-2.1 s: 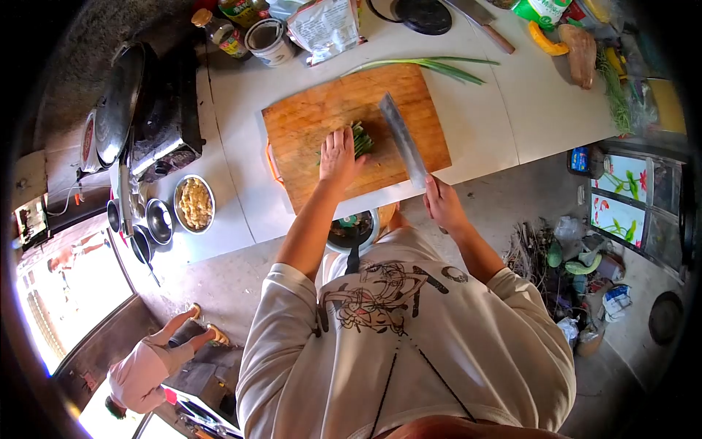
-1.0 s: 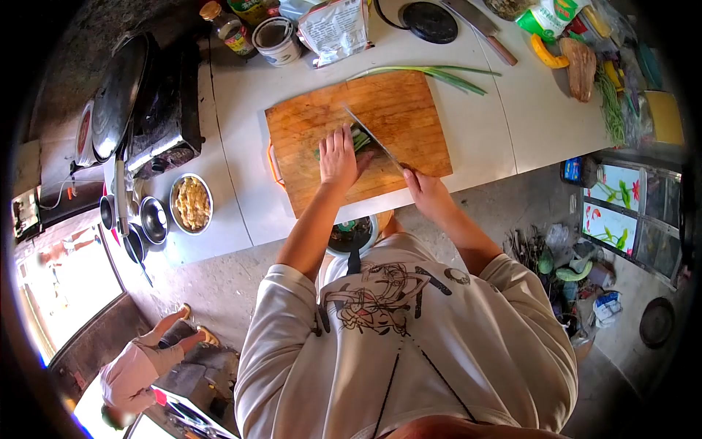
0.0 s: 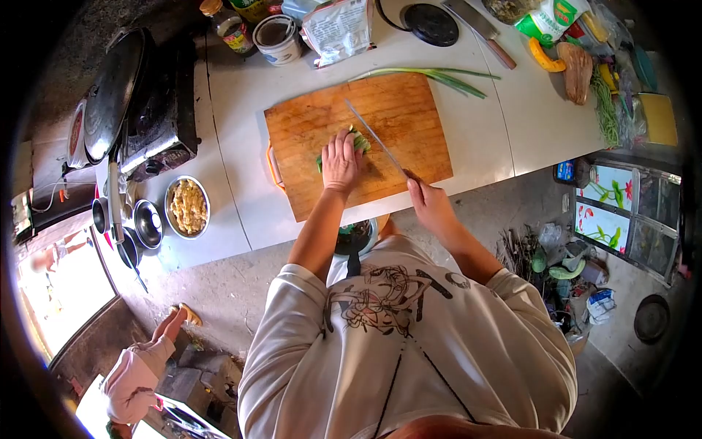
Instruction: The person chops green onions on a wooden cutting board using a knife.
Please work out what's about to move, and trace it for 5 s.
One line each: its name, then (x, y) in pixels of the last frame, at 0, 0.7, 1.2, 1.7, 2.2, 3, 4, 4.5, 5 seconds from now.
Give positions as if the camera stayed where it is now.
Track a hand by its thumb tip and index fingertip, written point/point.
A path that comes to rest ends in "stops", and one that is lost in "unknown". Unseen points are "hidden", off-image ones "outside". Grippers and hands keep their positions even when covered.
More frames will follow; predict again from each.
steel cleaver with dark handle: (377, 139) (363, 146) (360, 128) (351, 136) (361, 145) (357, 147) (343, 140) (342, 141) (354, 141)
left hand: (359, 151)/(351, 132) (355, 154)/(357, 139) (356, 151)/(356, 137) (354, 154)/(354, 141) (352, 152)/(352, 140) (350, 152)/(348, 145) stops
right hand: (411, 183)/(407, 179) (402, 183)/(404, 187) (395, 160)/(398, 169) (384, 168)/(388, 172) (398, 176)/(403, 185) (392, 178)/(399, 186) (377, 169)/(389, 183) (376, 168)/(384, 175) (395, 174)/(399, 186)

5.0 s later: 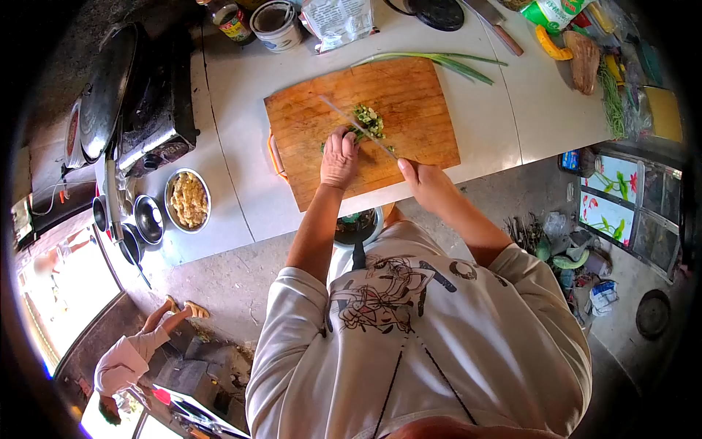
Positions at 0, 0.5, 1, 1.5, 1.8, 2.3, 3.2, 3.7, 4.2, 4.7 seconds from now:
steel cleaver with dark handle: (359, 127) (353, 135) (363, 123) (341, 131) (358, 124) (338, 130) (358, 128) (339, 137) (352, 130) (334, 134)
left hand: (355, 147)/(354, 132) (353, 148)/(352, 136) (358, 146)/(353, 136) (349, 147)/(349, 136) (350, 147)/(350, 135) (348, 145)/(348, 139) (350, 154)/(350, 142) (347, 154)/(346, 142) (349, 154)/(347, 142) (343, 156)/(345, 146)
right hand: (402, 162)/(406, 174) (390, 165)/(395, 172) (399, 157)/(409, 178) (380, 162)/(389, 170) (392, 155)/(400, 177) (375, 162)/(384, 170) (394, 161)/(400, 176) (375, 168)/(383, 178) (390, 162)/(402, 182) (371, 164)/(384, 178)

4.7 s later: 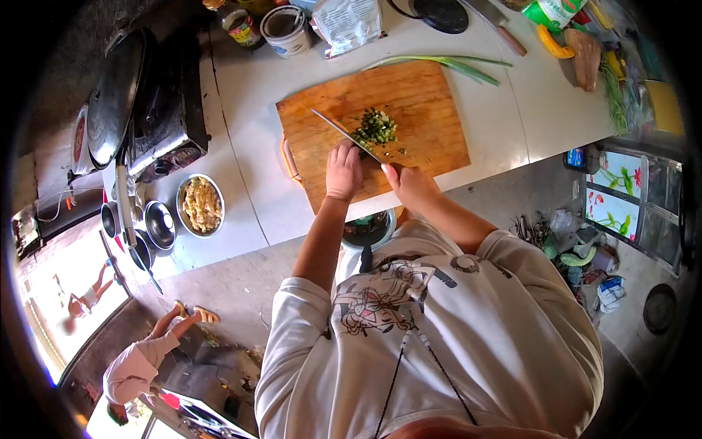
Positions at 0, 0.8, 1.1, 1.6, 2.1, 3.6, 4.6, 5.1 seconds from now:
steel cleaver with dark handle: (348, 137) (348, 135) (353, 152) (359, 133) (335, 143) (331, 150) (334, 162) (342, 157)
bunch of cut green onions: (373, 128) (371, 129) (371, 131) (372, 130) (370, 132) (367, 136) stops
left hand: (357, 159)/(359, 149) (355, 155)/(355, 149) (354, 156)/(353, 151) (351, 158)/(353, 154) (347, 162)/(348, 153) (342, 166)/(344, 159) (343, 172)/(343, 164) (339, 172)/(341, 165)
right hand: (385, 166)/(397, 180) (386, 164)/(399, 179) (392, 176)/(405, 190) (392, 162)/(406, 186) (374, 170)/(388, 179) (367, 178)/(382, 187) (372, 189)/(383, 193) (377, 185)/(394, 202)

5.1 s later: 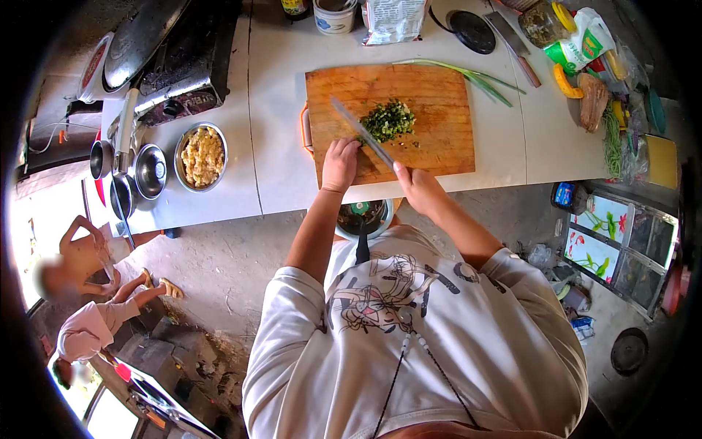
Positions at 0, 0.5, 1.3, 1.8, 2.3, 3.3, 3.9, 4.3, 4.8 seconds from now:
steel cleaver with dark handle: (364, 133) (364, 123) (371, 130) (361, 143) (348, 143) (345, 135) (436, 119) (455, 117) (446, 132)
bunch of cut green onions: (386, 123) (389, 123) (399, 126) (388, 130) (382, 124) (399, 129) (449, 129) (515, 128) (515, 128)
left hand: (354, 151)/(358, 143) (351, 153)/(356, 145) (348, 159)/(354, 147) (339, 152)/(341, 142) (348, 151)/(345, 147) (345, 156)/(342, 153) (378, 126)/(374, 131) (348, 185)/(343, 198) (461, 164)/(463, 133)
right hand: (394, 166)/(405, 188) (389, 155)/(398, 175) (400, 158)/(405, 184) (393, 172)/(403, 192) (386, 176)/(391, 180) (380, 162)/(392, 175) (461, 157)/(458, 155) (456, 152)/(464, 136) (458, 163)/(461, 147)

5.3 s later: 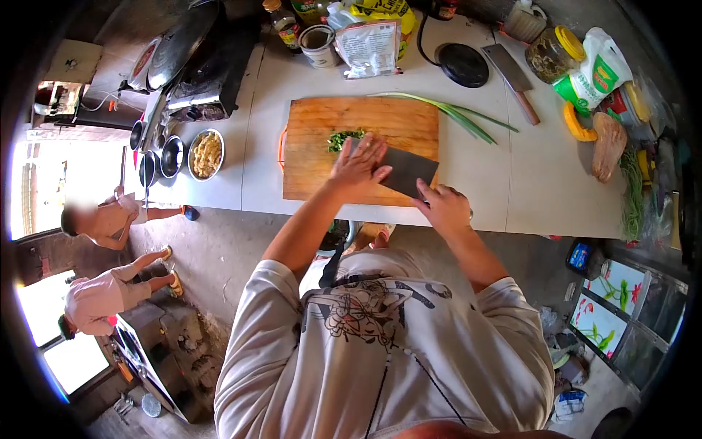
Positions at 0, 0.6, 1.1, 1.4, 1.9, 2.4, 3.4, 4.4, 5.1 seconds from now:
steel cleaver with dark handle: (397, 169) (384, 160) (415, 141) (380, 149) (376, 137) (399, 142) (387, 144) stops
bunch of cut green onions: (344, 140) (344, 148) (352, 147) stops
pair of black chopsticks: (146, 183) (146, 183) (146, 183) (146, 183) (146, 183) (146, 183) (146, 183) (143, 173) (142, 153)
left hand: (388, 173)/(385, 145) (314, 132)/(352, 138) (329, 134)/(339, 148) (328, 115)/(326, 106) (343, 143)/(347, 131) (335, 159)/(332, 158) (173, 277)/(175, 277) (144, 193)/(142, 198) (148, 188)/(155, 187)
right hand: (416, 202)/(421, 184) (413, 201)/(414, 218) (429, 184)/(433, 189) (414, 183)/(416, 177) (415, 167)/(418, 165) (411, 190)/(416, 171) (185, 130)/(195, 128) (164, 178)/(172, 184) (139, 182)/(145, 179)

